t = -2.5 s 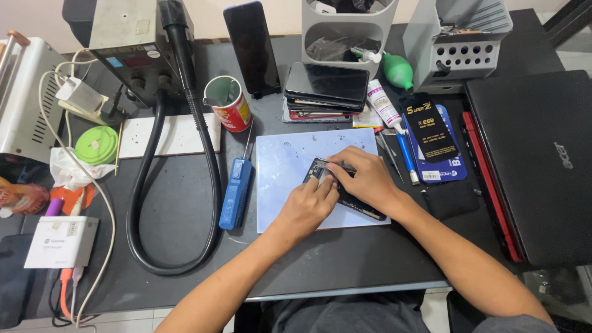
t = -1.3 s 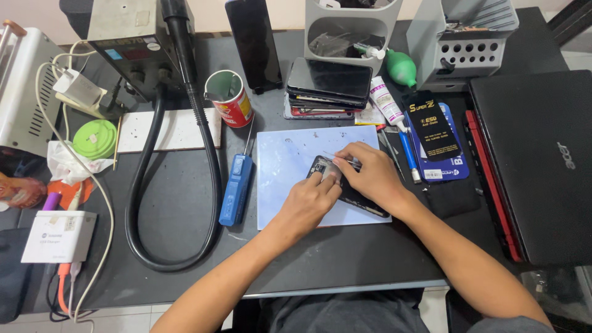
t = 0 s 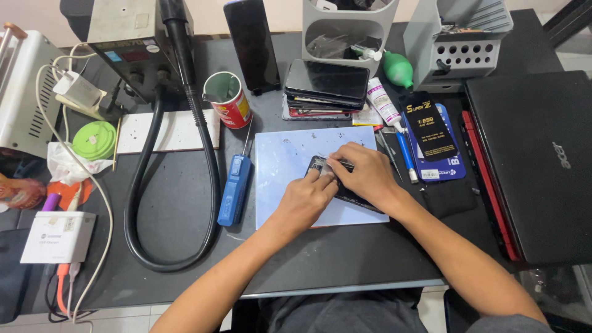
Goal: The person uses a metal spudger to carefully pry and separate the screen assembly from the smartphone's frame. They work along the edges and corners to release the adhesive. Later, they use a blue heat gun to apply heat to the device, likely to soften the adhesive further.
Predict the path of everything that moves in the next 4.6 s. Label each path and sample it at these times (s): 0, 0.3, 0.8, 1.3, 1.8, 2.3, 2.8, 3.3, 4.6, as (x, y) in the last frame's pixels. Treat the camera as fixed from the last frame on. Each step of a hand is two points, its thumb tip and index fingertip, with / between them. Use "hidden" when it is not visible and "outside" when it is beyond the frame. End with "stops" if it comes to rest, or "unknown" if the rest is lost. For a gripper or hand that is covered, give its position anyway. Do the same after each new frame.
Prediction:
black smartphone frame without screen: (346, 186) (346, 185) (347, 185) (348, 186) (345, 185) (347, 183) (346, 184) (341, 178) (332, 175)
metal tweezers: (340, 162) (347, 162) (341, 159) (343, 159) (341, 160) (372, 161) (387, 161) (362, 161) (349, 151)
left hand: (327, 193)/(330, 187) (326, 193)/(331, 185) (327, 191)/(334, 183) (328, 191)/(333, 183) (327, 191)/(329, 186) (327, 189)/(329, 185) (326, 192)/(330, 185) (321, 190)/(323, 184) (319, 168)/(306, 139)
right hand: (331, 161)/(335, 158) (339, 162)/(344, 161) (328, 158)/(334, 158) (330, 159)/(336, 156) (330, 159)/(336, 158) (353, 164)/(361, 162) (369, 169)/(376, 168) (343, 162)/(348, 158) (339, 153)/(342, 152)

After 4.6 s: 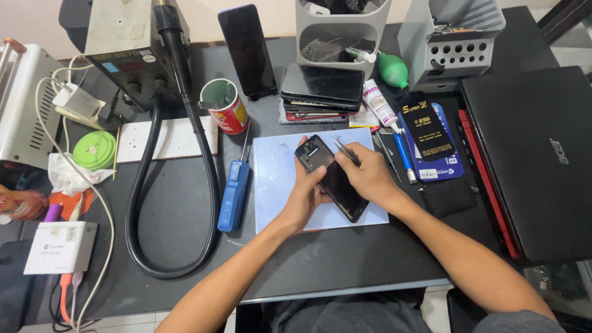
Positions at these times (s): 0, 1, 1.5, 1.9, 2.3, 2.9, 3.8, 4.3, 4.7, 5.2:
black smartphone frame without screen: (331, 178) (335, 193) (329, 194) (322, 189) stops
metal tweezers: (348, 153) (371, 134) (360, 147) (358, 156) (356, 159) (357, 159) (359, 159) (360, 159) (365, 156) (368, 153)
left hand: (319, 170)/(305, 142) (322, 181)/(331, 148) (319, 179)/(330, 149) (310, 172)/(315, 144) (314, 176)/(320, 148) stops
right hand: (338, 155)/(341, 154) (356, 135)/(352, 142) (347, 150)/(350, 149) (349, 158)/(348, 165) (343, 160)/(337, 145) (345, 161)/(342, 147) (348, 155)/(344, 146) (345, 159)/(341, 150) (350, 152)/(348, 143) (353, 154)/(347, 151)

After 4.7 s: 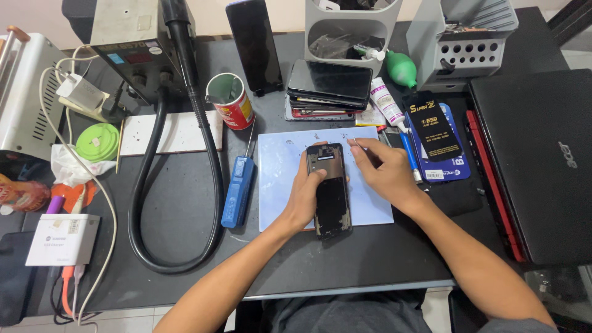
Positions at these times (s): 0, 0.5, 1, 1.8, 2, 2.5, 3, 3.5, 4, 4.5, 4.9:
black smartphone frame without screen: (328, 189) (328, 189) (328, 196) (333, 187) (331, 193) (334, 204) (332, 201) (331, 198) (328, 196) stops
metal tweezers: (369, 154) (372, 152) (372, 154) (382, 145) (375, 152) (375, 150) (375, 149) (375, 147) (369, 153) (370, 160) (371, 163)
left hand: (320, 173)/(326, 145) (320, 172)/(327, 145) (325, 175)/(342, 159) (307, 164)/(310, 131) (320, 184)/(338, 168) (327, 198)/(343, 182) (323, 194)/(339, 181) (321, 194)/(337, 177) (317, 190)/(333, 176) (315, 185)/(332, 173) (316, 186)/(332, 174)
right hand: (354, 150)/(352, 142) (357, 152)/(351, 150) (352, 154)/(351, 153) (359, 147)/(359, 152) (354, 152)/(354, 159) (369, 137)/(363, 148) (368, 140)/(358, 146) (364, 156)/(364, 143) (360, 160)/(359, 144) (362, 163)/(357, 153) (366, 168)/(359, 156)

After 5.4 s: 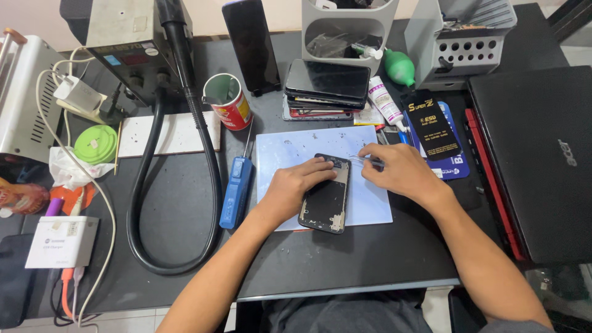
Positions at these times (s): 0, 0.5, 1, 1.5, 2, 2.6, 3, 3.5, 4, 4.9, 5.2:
black smartphone frame without screen: (326, 192) (324, 192) (329, 196) (326, 196) (323, 195) (321, 194) (321, 193) (321, 194) (327, 198) (330, 192) (338, 196)
metal tweezers: (372, 161) (367, 161) (369, 163) (368, 165) (369, 167) (366, 170) (361, 167) (358, 160) (377, 147) (376, 147) (372, 151)
right hand: (365, 165)/(362, 154) (361, 167)/(358, 155) (362, 170)/(359, 158) (361, 172)/(356, 160) (365, 172)/(360, 161) (360, 174)/(354, 163) (356, 172)/(349, 159) (348, 159)/(346, 150) (360, 147)/(359, 152) (358, 146)/(359, 153) (353, 152)/(350, 155)

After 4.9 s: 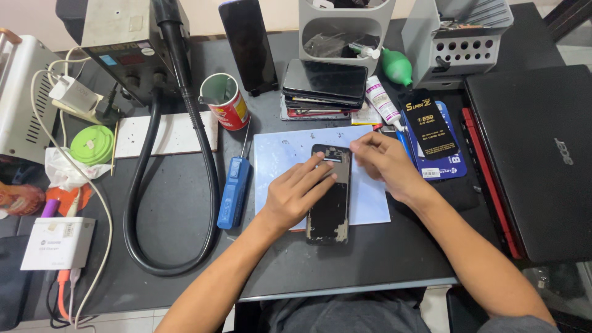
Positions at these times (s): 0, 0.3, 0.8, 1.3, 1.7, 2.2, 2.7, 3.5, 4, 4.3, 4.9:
black smartphone frame without screen: (328, 192) (337, 195) (337, 190) (339, 176) (331, 180) (311, 176) (303, 172) (319, 156) (330, 141) (328, 145) (312, 173)
metal tweezers: (374, 147) (370, 151) (371, 153) (370, 157) (362, 164) (381, 136) (381, 139) (389, 155) stops
blue rotary tool with metal rod: hidden hidden hidden hidden hidden hidden hidden hidden (280, 195) (333, 197) (347, 209)
left hand: (322, 187)/(331, 174) (324, 188)/(332, 180) (322, 186)/(330, 176) (305, 167)/(311, 152) (308, 158)/(336, 157) (283, 146)/(300, 129) (275, 141)/(315, 142) (260, 164)/(242, 137) (283, 161)/(280, 145) (319, 174)/(311, 161) (281, 147)/(293, 136)
right hand: (356, 146)/(357, 153) (350, 152)/(348, 155) (354, 147)/(357, 151) (349, 155)/(348, 154) (343, 162)/(345, 159) (372, 140)/(376, 112) (373, 141)/(377, 129) (338, 160)/(335, 163) (346, 151)/(343, 154) (338, 162)/(331, 155) (332, 180)/(322, 178)

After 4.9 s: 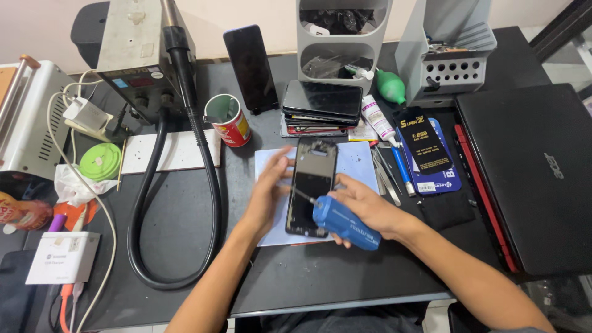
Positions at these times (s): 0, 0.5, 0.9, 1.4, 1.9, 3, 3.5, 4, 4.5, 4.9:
black smartphone frame without screen: (312, 188) (298, 186) (300, 186) (301, 186) (300, 184) stops
blue rotary tool with metal rod: (346, 223) (364, 197) (399, 160) (389, 172) (386, 175) (389, 178) (388, 180) (387, 184) stops
left hand: (281, 163)/(293, 152) (294, 181)/(324, 173) (299, 179)/(327, 180) (301, 177)/(325, 181) (301, 175)/(324, 178) (302, 174)/(325, 178) (302, 174)/(326, 178) (298, 170)/(317, 171) (296, 167)/(316, 172) (296, 164)/(317, 171)
right hand: (332, 194)/(322, 192) (358, 160)/(341, 182) (391, 143)/(396, 130) (365, 169)/(376, 146) (371, 184)/(373, 155) (375, 191)/(373, 157) (375, 193)/(371, 160) (375, 200)/(368, 166) (376, 201)/(368, 168) (377, 203)/(368, 171)

